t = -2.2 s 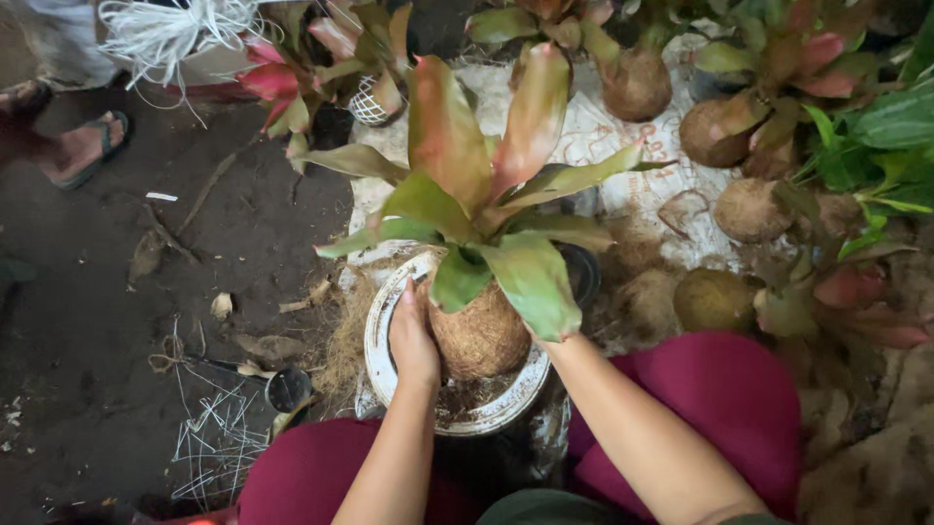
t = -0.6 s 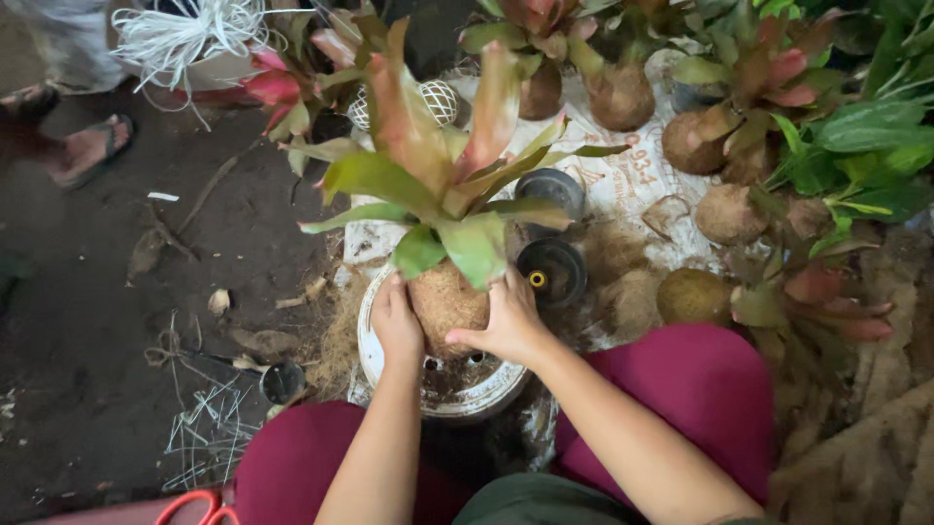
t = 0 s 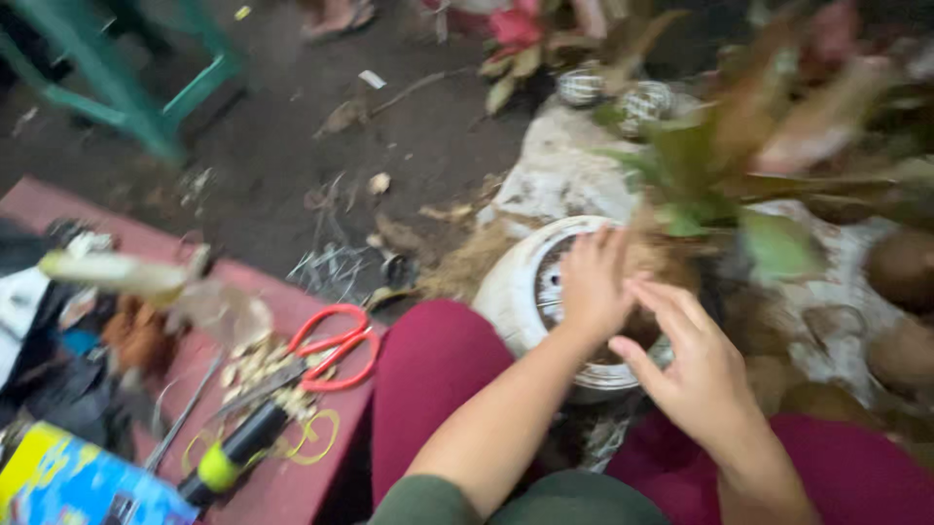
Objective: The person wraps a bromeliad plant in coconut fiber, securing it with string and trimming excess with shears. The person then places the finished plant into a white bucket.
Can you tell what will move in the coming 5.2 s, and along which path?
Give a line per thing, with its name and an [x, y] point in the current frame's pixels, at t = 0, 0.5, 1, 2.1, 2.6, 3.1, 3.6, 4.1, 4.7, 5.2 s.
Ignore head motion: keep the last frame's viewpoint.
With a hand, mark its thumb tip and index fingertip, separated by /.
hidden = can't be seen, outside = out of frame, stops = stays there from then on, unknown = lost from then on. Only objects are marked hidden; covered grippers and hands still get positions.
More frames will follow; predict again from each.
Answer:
bromeliad with coconut fiber root ball: [693, 211] [817, 288] [679, 216] [625, 197] [612, 197] [614, 205] [610, 204] [605, 206] [615, 208] [629, 210]
red-handled shears: [306, 365] [369, 355] [270, 462] [708, 275] [708, 274] [731, 286] [714, 271] [695, 256] [708, 267] [695, 258]
left hand: [648, 275]/[622, 227] [777, 349]/[744, 282] [639, 291]/[600, 238] [598, 251]/[589, 194] [600, 263]/[596, 204] [597, 254]/[593, 244] [575, 252]/[573, 207] [560, 243]/[567, 211] [584, 252]/[581, 227] [599, 259]/[598, 244]
right hand: [620, 347]/[638, 290] [410, 359]/[393, 340] [277, 432]/[279, 419] [673, 291]/[696, 259] [677, 273]/[677, 260] [685, 285]/[680, 267] [675, 287]/[671, 261] [665, 286]/[692, 247] [691, 313]/[727, 260] [676, 292]/[713, 247]

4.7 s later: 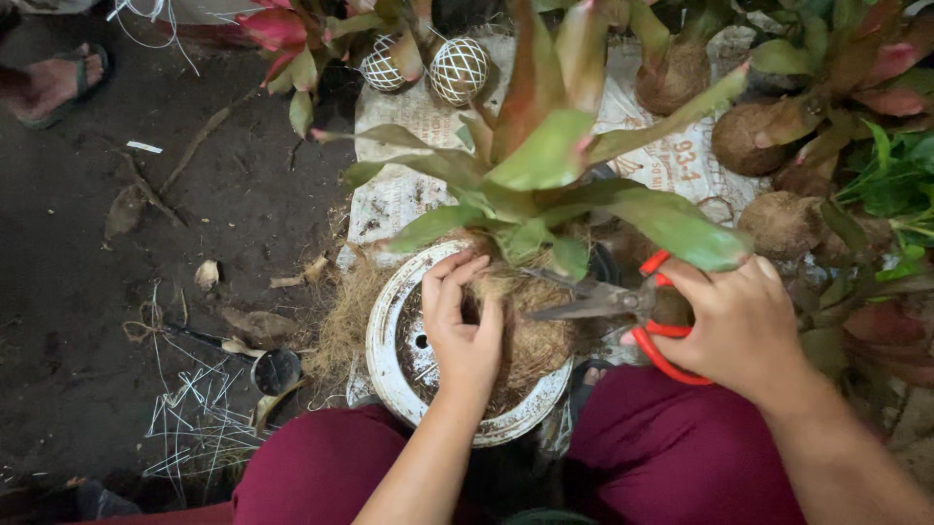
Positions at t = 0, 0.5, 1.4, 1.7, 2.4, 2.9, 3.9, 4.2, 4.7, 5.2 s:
bromeliad with coconut fiber root ball: [522, 233] [538, 234] [539, 238] [536, 236] [528, 227] [508, 243] [497, 223] stops
red-handled shears: [635, 303] [617, 295] [586, 302] [583, 314] [625, 321] [580, 350] [595, 326] [608, 296] [600, 260] [611, 266]
left hand: [495, 292]/[485, 264] [514, 299]/[508, 282] [530, 317]/[528, 310] [524, 315]/[520, 307] [396, 304]/[399, 291] [454, 274]/[460, 276] [483, 284]/[421, 242] [479, 283]/[423, 238] [495, 291]/[421, 232] [494, 293]/[424, 227]
right hand: [630, 344]/[661, 274] [611, 319]/[643, 262] [576, 333]/[616, 281] [563, 342]/[600, 292] [612, 343]/[654, 301] [547, 357]/[580, 317] [566, 335]/[587, 300] [592, 331]/[630, 278] [586, 293]/[621, 242] [608, 292]/[628, 241]

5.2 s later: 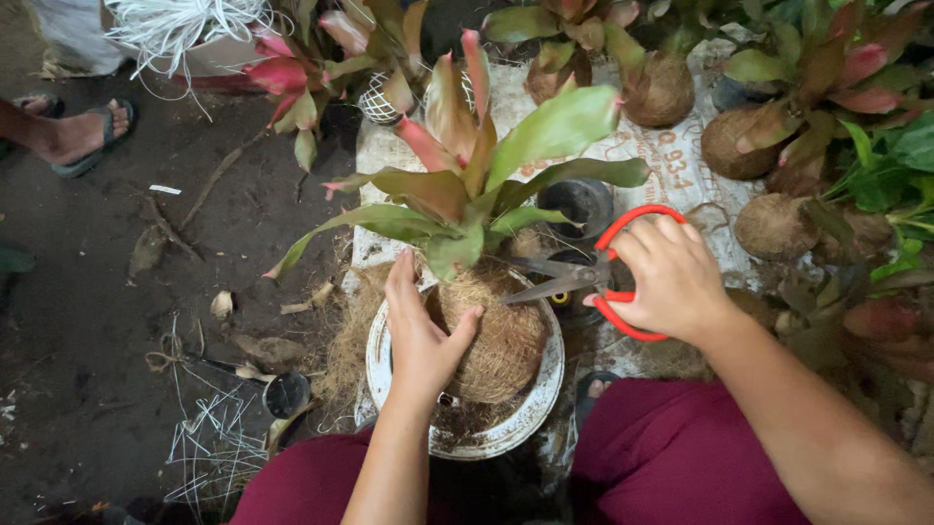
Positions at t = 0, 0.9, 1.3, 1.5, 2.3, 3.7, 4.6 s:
red-handled shears: [595, 276] [577, 266] [575, 272] [574, 273] [573, 281] [594, 271] [576, 287]
left hand: [479, 309]/[404, 250] [482, 310]/[417, 254] [480, 303]/[422, 251] [477, 306]/[429, 245] [493, 301]/[448, 260] [462, 293]/[454, 286] [459, 291]/[452, 286]
right hand: [595, 302]/[610, 249] [572, 296]/[593, 249] [571, 295]/[593, 251] [572, 297]/[591, 254] [578, 306]/[585, 256] [601, 297]/[614, 246] [578, 324]/[587, 263]

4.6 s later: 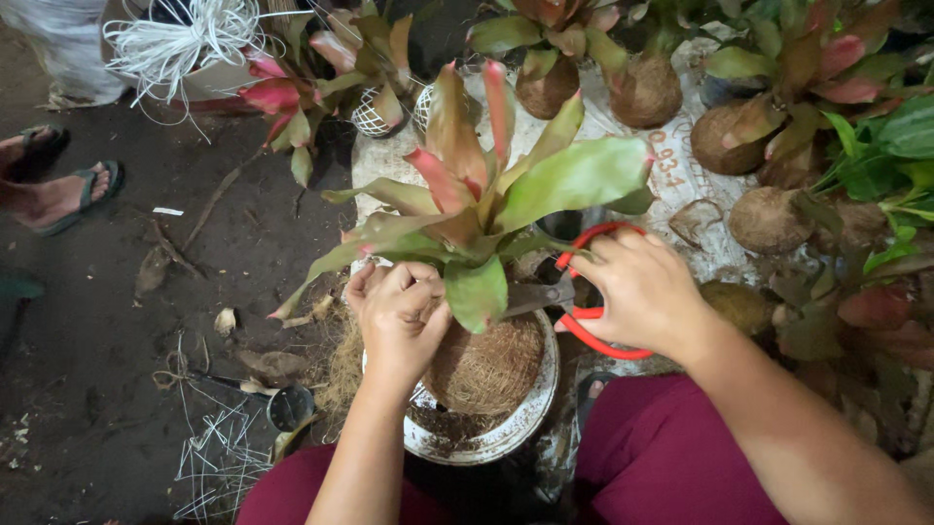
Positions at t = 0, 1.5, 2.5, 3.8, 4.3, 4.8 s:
red-handled shears: [563, 293] [549, 298] [528, 298] [537, 326] [536, 327] [511, 323]
left hand: [448, 302]/[441, 297] [455, 319]/[459, 311] [462, 322]/[456, 319] [395, 291]/[396, 281] [340, 296]/[348, 297] [437, 303]/[444, 302]
right hand: [568, 329]/[573, 269] [547, 316]/[564, 273] [522, 323]/[532, 267] [523, 338]/[535, 274] [526, 349]/[526, 281] [502, 342]/[524, 288]

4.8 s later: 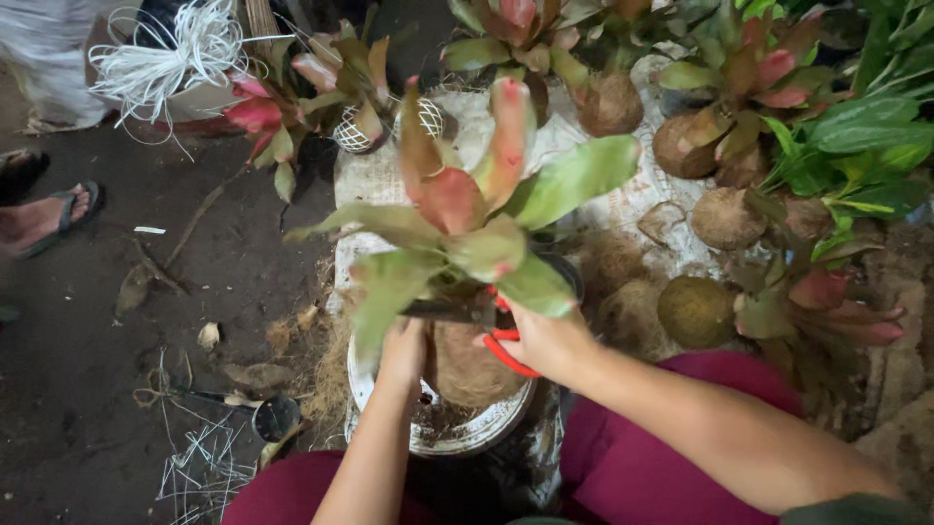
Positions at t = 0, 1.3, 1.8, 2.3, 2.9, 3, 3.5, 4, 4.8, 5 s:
bromeliad with coconut fiber root ball: [467, 270] [441, 248] [450, 249] [449, 252] [457, 255] stops
red-handled shears: [489, 321] [550, 271] [550, 265] [556, 260] [541, 270] [532, 270] [523, 288] [528, 295] [514, 310] [513, 314]
left hand: [420, 308]/[427, 307] [425, 302]/[389, 259] [438, 313]/[423, 279] [439, 323]/[431, 295] [445, 324]/[437, 311] [444, 322]/[435, 310] [442, 318]/[441, 309] [443, 313]/[452, 309] [410, 321]/[408, 320] [346, 307]/[345, 310]
right hand: [481, 340]/[501, 287] [546, 305]/[564, 252] [554, 286]/[561, 239] [564, 278]/[567, 233] [533, 276]/[528, 240] [531, 284]/[529, 245] [515, 298]/[515, 256] [522, 310]/[527, 273] [512, 336]/[531, 281] [505, 346]/[530, 288]

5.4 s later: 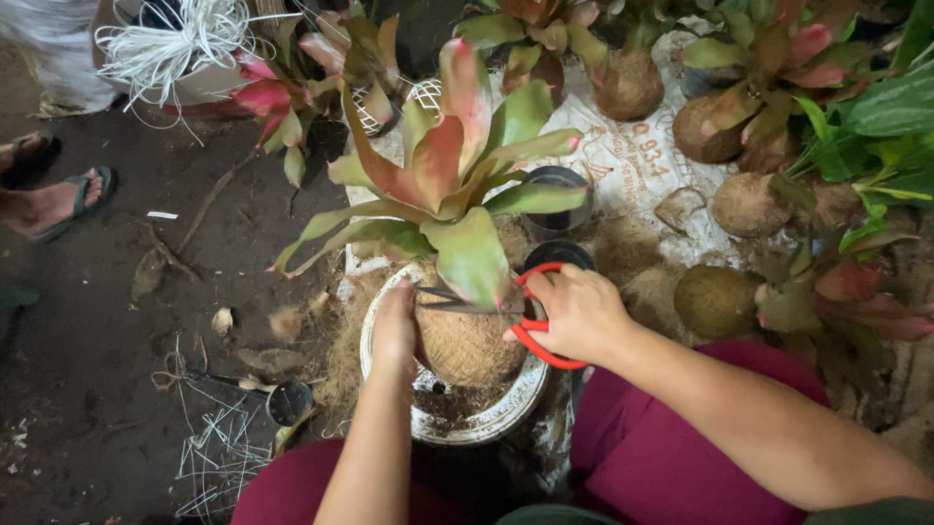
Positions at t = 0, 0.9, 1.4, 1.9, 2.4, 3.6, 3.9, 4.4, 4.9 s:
red-handled shears: [517, 306] [512, 307] [559, 267] [564, 262] [570, 263] [552, 274] [559, 270] [527, 276] [521, 280]
left hand: [395, 282]/[408, 280] [417, 297]/[382, 295] [449, 305]/[413, 280] [459, 301]/[417, 316] [459, 302]/[428, 268] [436, 307]/[441, 288] [453, 312]/[438, 287] [448, 308]/[436, 305] [446, 293]/[439, 297]
right hand: [509, 341]/[533, 290] [506, 337]/[515, 296] [559, 301]/[578, 252] [570, 288]/[569, 235] [582, 287]/[581, 239] [564, 291]/[564, 244] [571, 288]/[568, 241] [534, 298]/[545, 250] [523, 306]/[539, 262]

